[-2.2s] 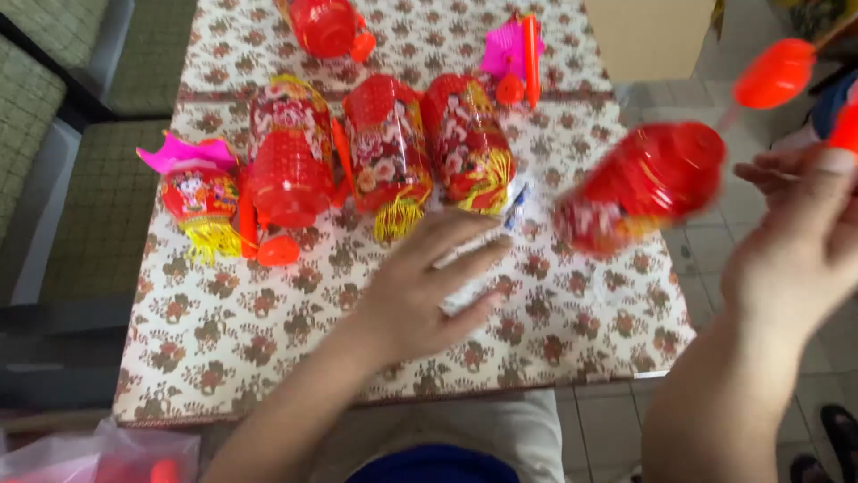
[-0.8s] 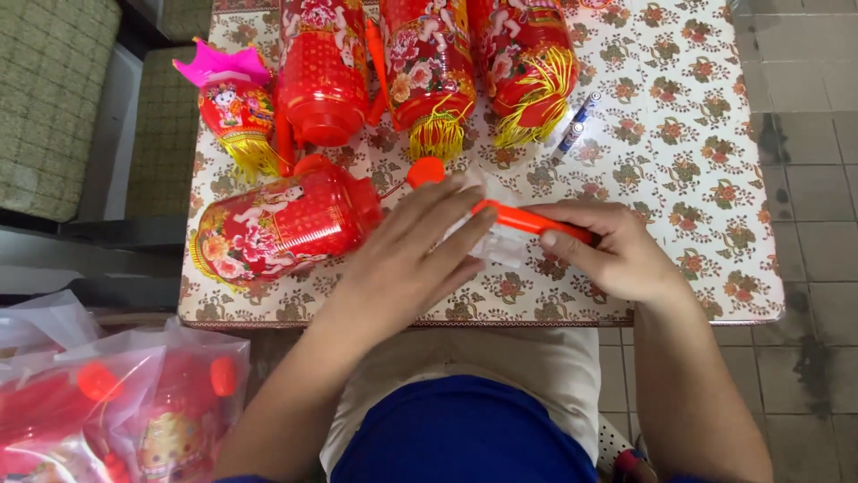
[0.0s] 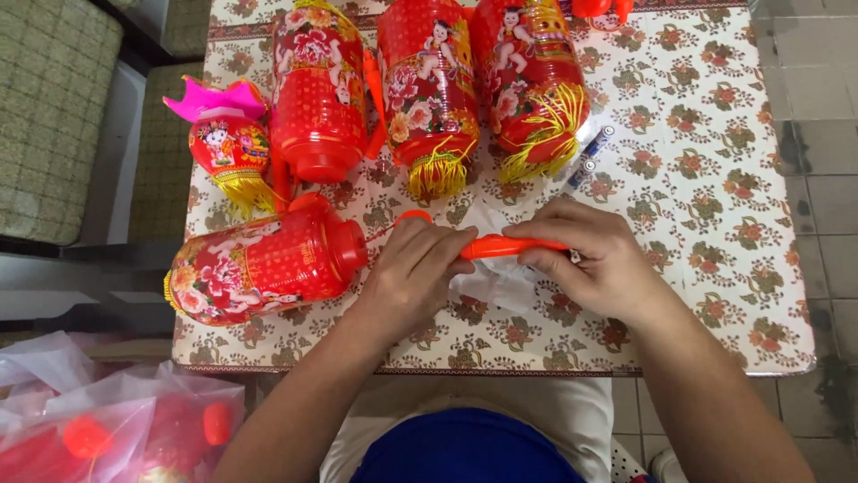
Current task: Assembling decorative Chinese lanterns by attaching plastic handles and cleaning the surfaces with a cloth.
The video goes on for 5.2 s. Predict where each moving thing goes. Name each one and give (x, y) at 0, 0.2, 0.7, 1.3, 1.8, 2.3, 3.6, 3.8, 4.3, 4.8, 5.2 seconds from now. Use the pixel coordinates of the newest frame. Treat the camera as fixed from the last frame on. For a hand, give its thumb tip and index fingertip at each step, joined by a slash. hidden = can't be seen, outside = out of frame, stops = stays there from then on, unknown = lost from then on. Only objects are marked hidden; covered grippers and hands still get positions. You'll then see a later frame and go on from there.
orange plastic handle tube: (516, 246) (517, 239) (514, 237) (513, 241) (510, 248) (517, 250) (684, 165) (692, 163) (605, 171) (527, 268) (497, 246)
blue and white battery: (582, 172) (582, 172) (582, 172) (582, 172) (582, 172) (582, 172) (582, 172) (582, 172) (539, 225) (498, 276) (454, 231)
left hand: (475, 254)/(480, 235) (472, 251)/(472, 231) (470, 248)/(469, 230) (466, 249)/(467, 236) (476, 260)/(476, 244) (478, 268)/(479, 244) (453, 266)/(432, 271) (476, 289)/(427, 293) (472, 313)/(443, 287) (493, 288)/(494, 267) (442, 254)/(441, 223)
right hand: (516, 250)/(503, 231) (514, 265)/(506, 210) (524, 243)/(514, 228) (525, 244)/(511, 236) (516, 247)/(506, 243) (511, 260)/(506, 243) (656, 161)/(641, 155) (662, 156)/(650, 142) (566, 200)/(588, 174) (496, 300)/(483, 287) (495, 264)/(478, 246)

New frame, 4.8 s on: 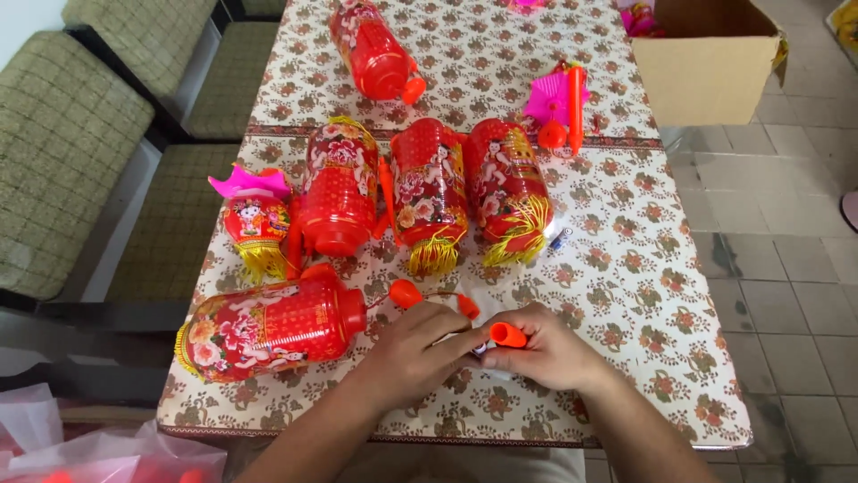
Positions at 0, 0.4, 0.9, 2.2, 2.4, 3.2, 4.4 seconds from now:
orange plastic handle tube: (508, 335) (483, 316) (482, 319) (461, 321) (458, 323) (465, 314) (508, 308)
blue and white battery: (480, 347) (445, 305) (450, 305) hidden hidden hidden hidden
blue and white battery: (556, 239) (556, 239) (556, 239) (557, 250) (486, 315) (450, 312) (478, 305)
left hand: (481, 351)/(482, 332) (443, 317)/(443, 292) (446, 313)/(449, 287) (467, 331)/(475, 306) (470, 336)/(478, 307) (473, 323)/(472, 293) (463, 315)/(470, 296)
right hand: (483, 363)/(471, 351) (481, 332)/(466, 316) (481, 336)/(464, 317) (562, 251)/(559, 238) (487, 322)/(478, 301) (471, 325)/(467, 266) (505, 314)/(488, 296)

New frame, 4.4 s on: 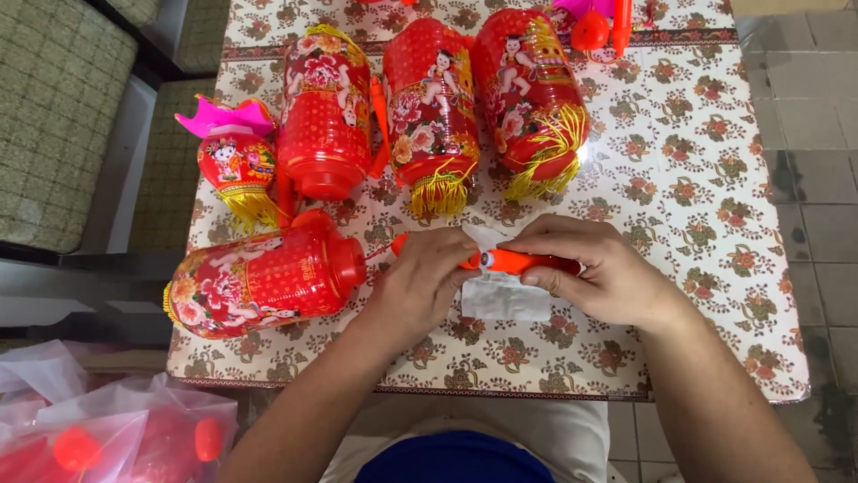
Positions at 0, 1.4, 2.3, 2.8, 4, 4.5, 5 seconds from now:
orange plastic handle tube: (523, 263) (522, 267) (524, 264) (516, 264) (514, 271) (518, 269) (517, 285)
left hand: (472, 269)/(478, 248) (476, 272)/(476, 264) (479, 274)/(475, 256) (480, 273)/(472, 263) (486, 289)/(471, 275) (484, 279)/(466, 273) (481, 285)/(460, 292)
right hand: (520, 270)/(498, 248) (515, 280)/(514, 255) (513, 273)/(515, 250) (519, 271)/(510, 254) (522, 282)/(510, 269) (518, 285)/(498, 266) (513, 299)/(494, 299)

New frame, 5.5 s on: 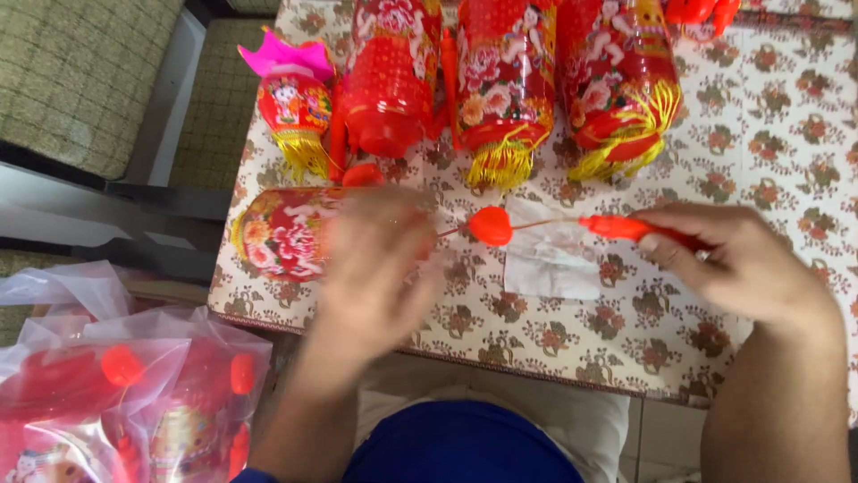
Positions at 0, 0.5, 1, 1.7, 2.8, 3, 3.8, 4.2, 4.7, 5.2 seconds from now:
large red lantern with floral print: (306, 233) (359, 237) (363, 238) (378, 246) (377, 251) (360, 268) (339, 247) (328, 242) (329, 229) (329, 229)
orange plastic handle tube: (641, 231) (649, 233) (658, 237) (684, 240) (687, 239) (681, 242) (626, 252) (614, 245) (611, 247) (594, 248)
small orange handle cap on wire: (594, 224) (599, 226) (608, 233) (644, 240) (646, 239) (640, 242) (579, 250) (565, 240) (560, 240) hidden
left hand: (443, 253)/(432, 229) (373, 292)/(363, 202) (337, 296)/(300, 208) (274, 248)/(290, 205) (270, 246)/(293, 205) (262, 278)/(279, 218) (265, 270)/(255, 218) (257, 246)/(237, 218) (472, 375)/(464, 351) (571, 253)/(580, 233)
right hand: (649, 241)/(622, 230) (652, 245)/(632, 225) (648, 257)/(638, 232) (665, 250)/(659, 234) (670, 246)/(661, 236) (664, 251)/(653, 236) (622, 259)/(592, 245) (606, 257)/(588, 264) (604, 259)/(581, 247) (598, 264)/(582, 255)

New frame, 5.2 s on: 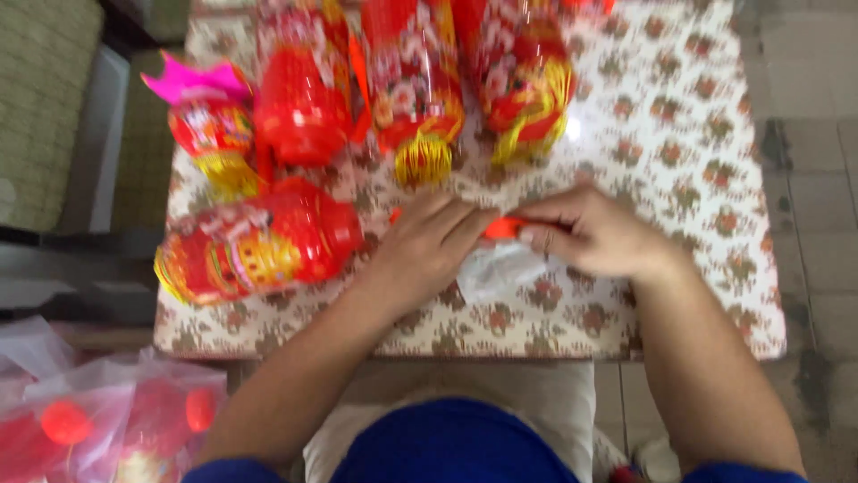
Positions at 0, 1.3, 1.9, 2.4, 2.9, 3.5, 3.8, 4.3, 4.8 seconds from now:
orange plastic handle tube: (512, 227) (524, 223) (528, 220) (528, 221) (511, 226) (522, 221) (515, 221) (515, 221) (536, 206)
right hand: (518, 241)/(504, 235) (515, 223)/(517, 233) (522, 229)/(512, 218) (520, 231)/(510, 218) (515, 229)/(501, 217) (514, 234)/(508, 219) (510, 223)/(498, 212) (505, 226)/(493, 212) (519, 217)/(507, 191)

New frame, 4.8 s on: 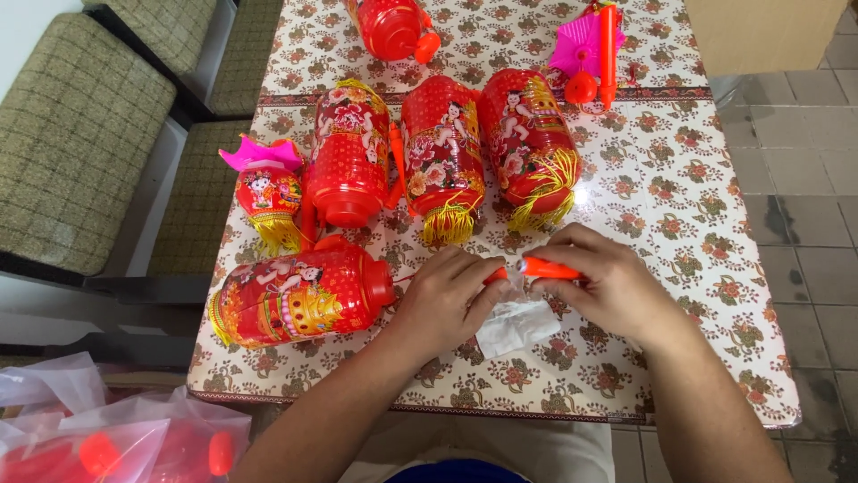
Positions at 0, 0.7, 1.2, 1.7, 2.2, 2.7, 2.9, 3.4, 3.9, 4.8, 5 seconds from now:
orange plastic handle tube: (551, 270) (581, 264) (571, 306) (566, 276) (581, 270) (610, 252) (578, 292) (593, 278) (622, 230) (640, 233) (691, 232)
small orange handle cap on wire: (497, 275) (508, 269) (508, 269) (508, 269) (508, 269) (508, 269) (508, 269) (508, 269) hidden hidden (520, 270)
blue and white battery: hidden hidden hidden hidden hidden (540, 300) (542, 311) (566, 281) (597, 230) (595, 241) (595, 241)
blue and white battery: (523, 266) (547, 259) (520, 331) (505, 327) hidden hidden hidden (502, 314) (526, 296) (570, 263) (570, 263)
left hand: (505, 283)/(508, 263) (546, 380)/(491, 368) (496, 260)/(540, 316) (511, 284)/(541, 303) (534, 306)/(537, 332) (523, 301)/(520, 335) (532, 315)/(521, 338) (525, 332)/(525, 307) (567, 282)/(566, 276) (532, 244)/(544, 224) (476, 271)/(523, 259)
right hand: (536, 279)/(525, 255) (579, 272)/(560, 247) (565, 323)/(562, 308) (564, 291)/(565, 228) (582, 276)/(593, 210) (600, 264)/(579, 228) (547, 310)/(530, 290) (578, 296)/(543, 271) (596, 252)/(601, 224) (608, 264)/(609, 225) (697, 219)/(663, 175)

